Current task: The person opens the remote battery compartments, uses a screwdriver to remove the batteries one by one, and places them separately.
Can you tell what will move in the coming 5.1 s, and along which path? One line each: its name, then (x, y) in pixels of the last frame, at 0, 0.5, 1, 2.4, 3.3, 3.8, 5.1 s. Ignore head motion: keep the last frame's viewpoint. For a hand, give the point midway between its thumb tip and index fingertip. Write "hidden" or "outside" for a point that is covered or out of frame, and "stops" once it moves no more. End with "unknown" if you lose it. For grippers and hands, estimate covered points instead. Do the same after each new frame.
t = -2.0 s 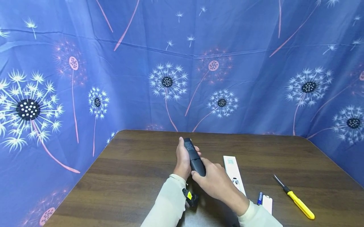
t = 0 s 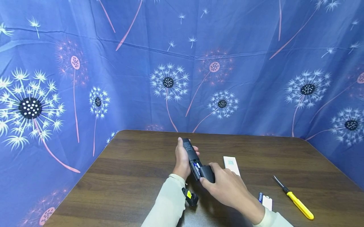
black battery cover: (208, 174) (214, 178) (216, 181) (216, 191) (214, 197) (214, 198) (215, 204)
right hand: (208, 173) (213, 177) (216, 181) (215, 192) (215, 200) stops

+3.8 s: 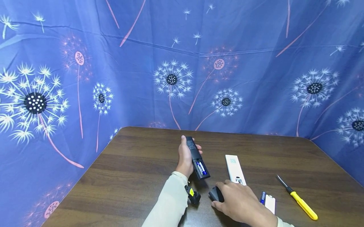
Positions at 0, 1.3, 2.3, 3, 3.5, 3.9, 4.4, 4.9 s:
black battery cover: (217, 196) (217, 202) (219, 204) stops
right hand: (217, 199) (219, 197) (231, 183) (248, 181) (259, 182) (262, 185) (269, 180) (275, 181)

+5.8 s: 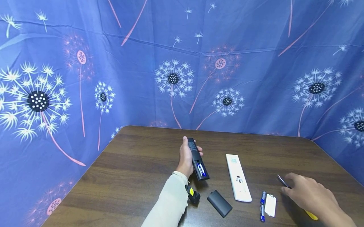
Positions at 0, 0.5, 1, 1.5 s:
right hand: (289, 188) (293, 192) (295, 194) (296, 194)

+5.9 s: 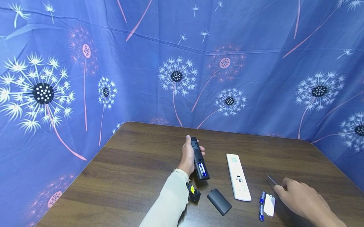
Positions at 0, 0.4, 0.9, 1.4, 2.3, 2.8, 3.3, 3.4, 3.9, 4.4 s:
yellow-handled screwdriver: (282, 190) (281, 189) (270, 187) (259, 186) (248, 185) (243, 183) (238, 183) (236, 183) (232, 182) (230, 184)
right hand: (285, 191) (276, 187) (269, 185) (257, 187) (245, 188) (236, 186) (229, 184) (228, 184) (224, 184) (222, 187)

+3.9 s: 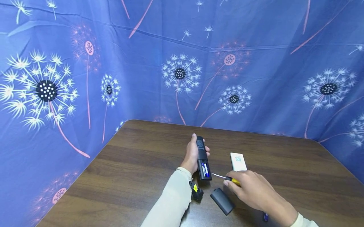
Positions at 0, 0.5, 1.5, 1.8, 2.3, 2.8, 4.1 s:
yellow-handled screwdriver: (236, 182) (234, 184) (231, 184) (231, 184) (230, 184) (235, 179) (230, 186)
left hand: (203, 138) (205, 140) (208, 140) (208, 141) (207, 141) (212, 142) (210, 142)
right hand: (228, 184) (225, 187) (224, 185) (224, 185) (223, 185) (230, 179) (222, 188)

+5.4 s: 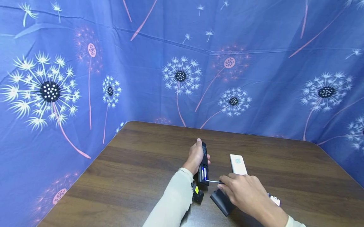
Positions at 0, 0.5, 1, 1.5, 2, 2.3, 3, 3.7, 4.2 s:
blue battery: (205, 174) (204, 174) (204, 174) (206, 174) (207, 176) (206, 177) (206, 180) (210, 183) (216, 182)
left hand: (205, 143) (205, 143) (205, 143) (206, 146) (207, 146) (209, 146) (215, 147) (217, 148) (217, 149)

